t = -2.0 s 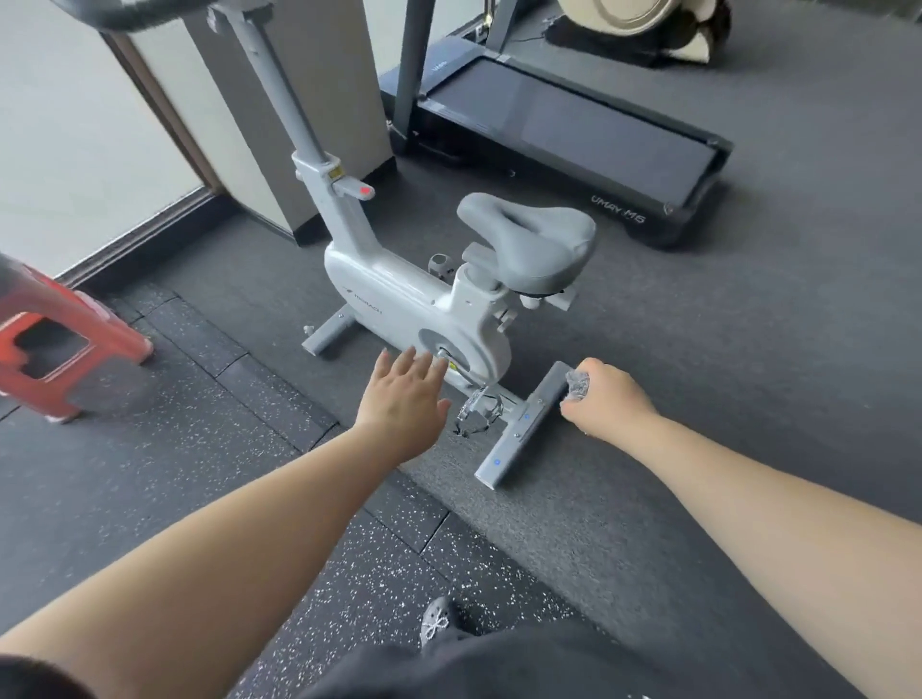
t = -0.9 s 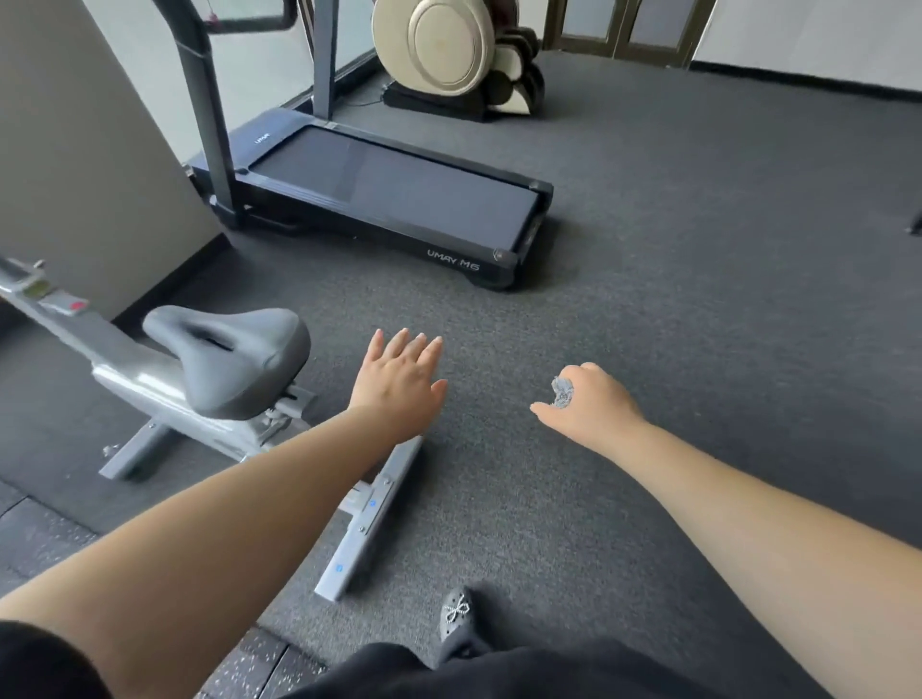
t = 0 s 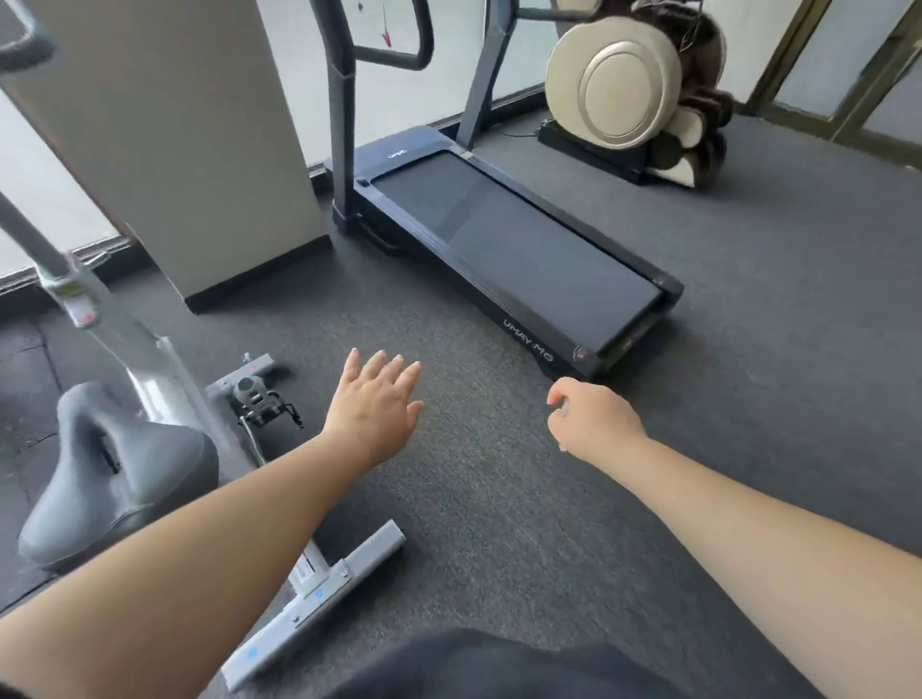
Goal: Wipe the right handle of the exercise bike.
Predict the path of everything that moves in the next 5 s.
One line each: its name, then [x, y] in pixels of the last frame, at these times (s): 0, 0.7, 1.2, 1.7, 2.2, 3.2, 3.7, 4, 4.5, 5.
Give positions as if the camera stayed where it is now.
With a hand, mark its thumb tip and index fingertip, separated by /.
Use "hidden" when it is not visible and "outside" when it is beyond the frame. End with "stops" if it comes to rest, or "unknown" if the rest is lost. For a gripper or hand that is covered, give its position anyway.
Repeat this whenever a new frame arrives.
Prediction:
small gray towel: [563, 408] [439, 258] [353, 172] [266, 134] [167, 73] outside outside outside outside outside
left hand: [421, 398]/[416, 355] [330, 282]/[312, 266] [280, 207]/[254, 201] [215, 168]/[183, 165] [116, 70]/[92, 54] outside outside outside outside outside
right hand: [566, 409]/[551, 404] [437, 255]/[430, 255] [346, 169]/[344, 175] [251, 124]/[256, 134] [133, 45]/[135, 53] outside outside outside outside outside

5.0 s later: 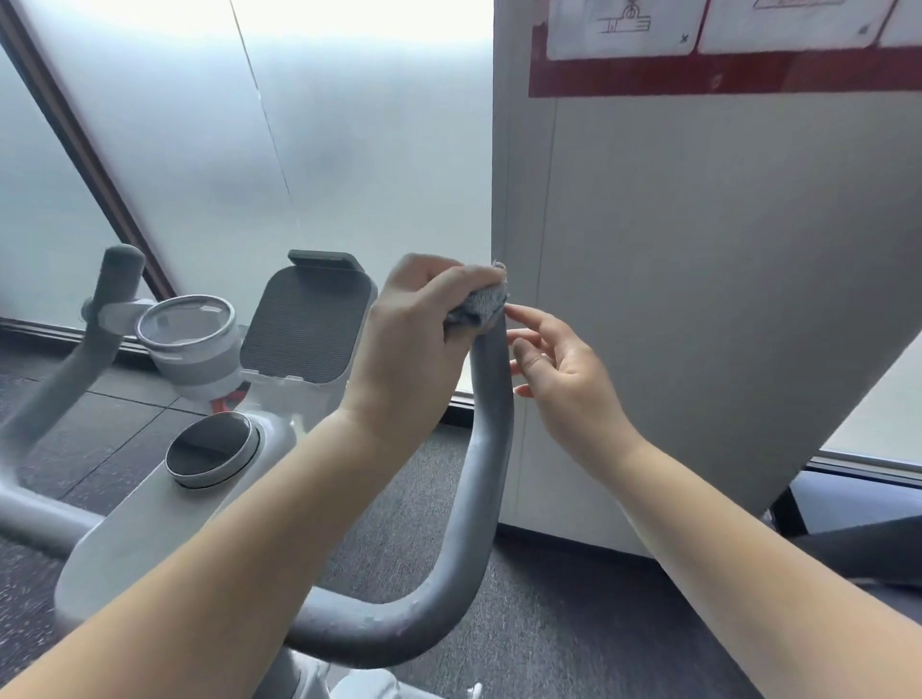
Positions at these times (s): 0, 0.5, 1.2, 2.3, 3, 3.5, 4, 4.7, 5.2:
small gray towel: [480, 306] [479, 313] [446, 373] [486, 362] [489, 345] [471, 429] [474, 462] [379, 611] [230, 575]
left hand: [472, 317]/[493, 267] [471, 273]/[453, 308] [410, 297]/[428, 324] [465, 326]/[458, 357] [496, 319]/[476, 341] [476, 394]/[448, 416] [491, 442]/[459, 460] [411, 606]/[369, 594] [251, 573]/[216, 563]
right hand: [516, 336]/[501, 304] [512, 343]/[501, 309] [440, 397]/[433, 339] [514, 355]/[500, 322] [520, 375]/[508, 337] [517, 421]/[510, 367] [513, 479]/[520, 420] [475, 542]/[502, 488] [449, 572]/[495, 502]

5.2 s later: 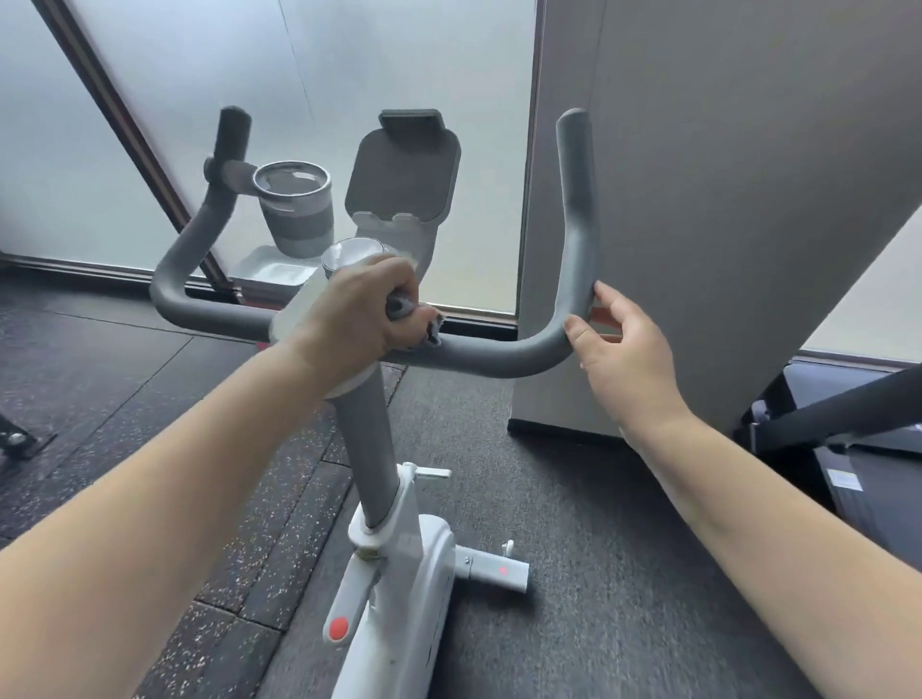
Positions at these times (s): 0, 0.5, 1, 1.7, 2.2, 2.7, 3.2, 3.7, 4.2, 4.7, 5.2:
small gray towel: [412, 316] [398, 309] [522, 337] [534, 341] [470, 331] [486, 337] [417, 431] [393, 390] [469, 403] [580, 376] [557, 391]
left hand: [429, 312]/[400, 309] [414, 291]/[390, 294] [534, 317]/[509, 323] [542, 317]/[512, 327] [452, 255]/[443, 295] [381, 283]/[471, 305] [297, 280]/[359, 296] [319, 300]/[371, 318] [427, 365]/[433, 336] [448, 378]/[464, 341] [444, 383]/[466, 341]
right hand: [568, 314]/[593, 277] [564, 316]/[592, 280] [580, 312]/[589, 281] [620, 319]/[598, 287] [551, 300]/[534, 271] [470, 328]/[465, 322] [411, 430]/[406, 417] [380, 387]/[391, 361] [467, 402]/[469, 377] [581, 375]/[576, 359] [557, 387]/[557, 370]

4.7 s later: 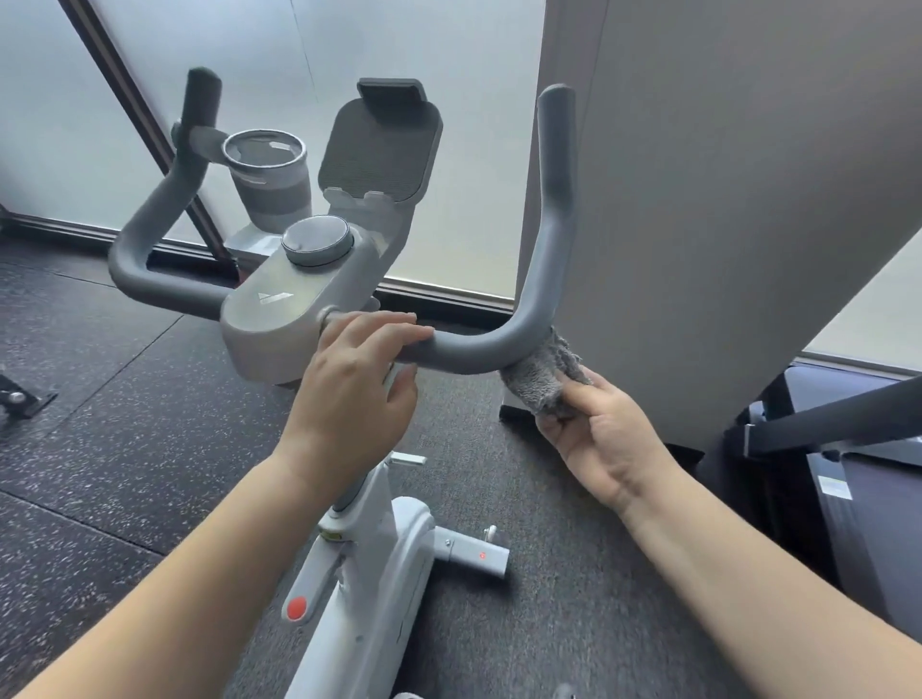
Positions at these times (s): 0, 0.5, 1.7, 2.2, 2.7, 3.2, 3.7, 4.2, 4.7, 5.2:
small gray towel: [542, 375] [515, 389] [591, 263] [582, 237] [580, 134] [584, 160] [618, 205] [556, 168] [490, 159] [516, 133]
left hand: [401, 371]/[420, 333] [393, 377]/[421, 333] [551, 276]/[555, 246] [561, 258]/[554, 216] [563, 256]/[554, 221] [556, 260]/[550, 223] [558, 251]/[552, 218] [538, 142]/[533, 160] [511, 152]/[478, 145] [526, 143]/[513, 121]
right hand: [544, 374]/[539, 357] [517, 385]/[516, 368] [584, 268]/[590, 242] [560, 246]/[566, 226] [568, 131]/[565, 117] [565, 167]/[572, 146] [621, 219]/[618, 184] [563, 183]/[585, 155] [554, 142]/[549, 112] [561, 163]/[570, 100]

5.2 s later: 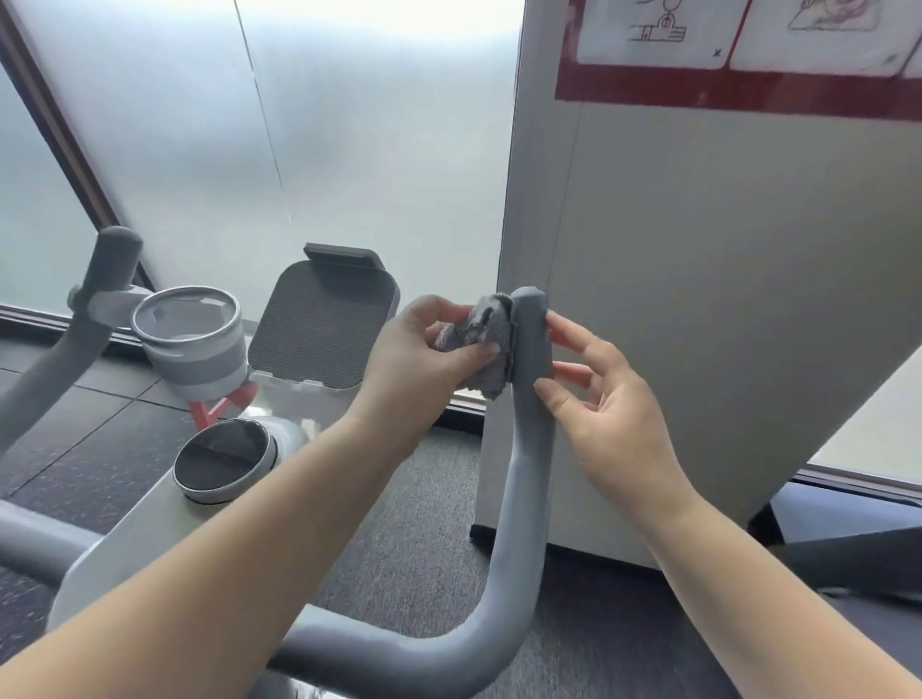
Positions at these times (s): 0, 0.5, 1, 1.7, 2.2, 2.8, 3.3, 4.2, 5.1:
small gray towel: [481, 340] [476, 321] [484, 469] [463, 501] [470, 493] [413, 590] [378, 596] [278, 568] [455, 579]
left hand: [493, 351]/[477, 327] [478, 322]/[463, 283] [488, 464]/[498, 442] [469, 488]/[482, 480] [475, 481]/[477, 471] [429, 579]/[460, 581] [391, 591]/[427, 601] [296, 572]/[328, 599] [458, 575]/[483, 572]
right hand: [536, 381]/[544, 313] [538, 417]/[545, 342] [527, 463]/[542, 372] [529, 496]/[544, 427] [519, 517]/[532, 455] [517, 525]/[534, 459] [471, 617]/[521, 510] [484, 598]/[527, 512] [515, 596]/[526, 514]

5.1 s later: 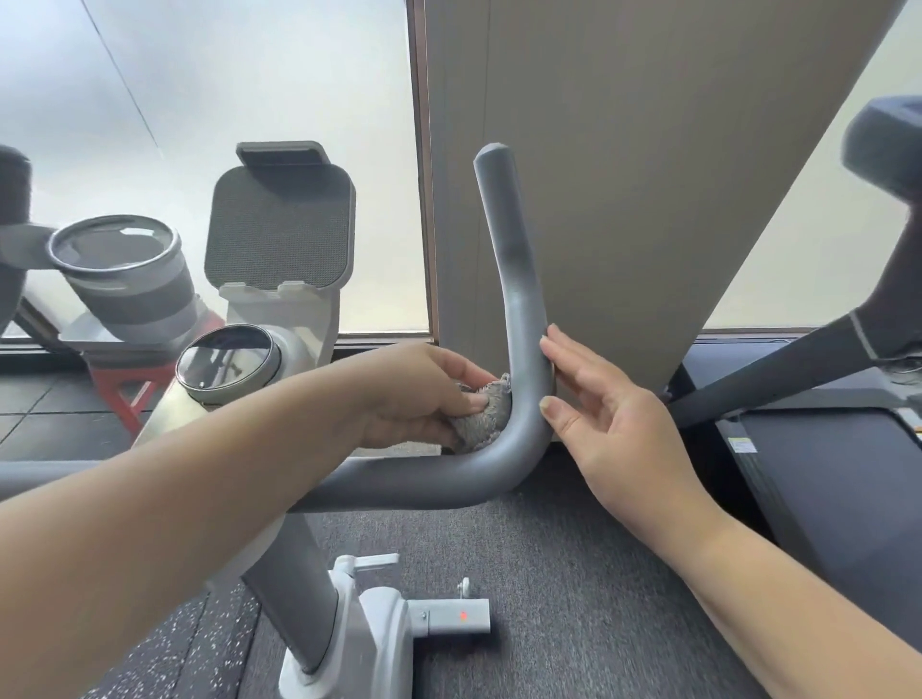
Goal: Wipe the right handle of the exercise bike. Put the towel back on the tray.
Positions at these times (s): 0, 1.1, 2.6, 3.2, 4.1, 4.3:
small gray towel: [483, 412] [470, 372] outside outside hidden hidden
left hand: [484, 408]/[504, 401] [461, 361]/[483, 338] outside outside unknown
right hand: [538, 405]/[534, 341] [563, 410]/[566, 354] outside outside unknown

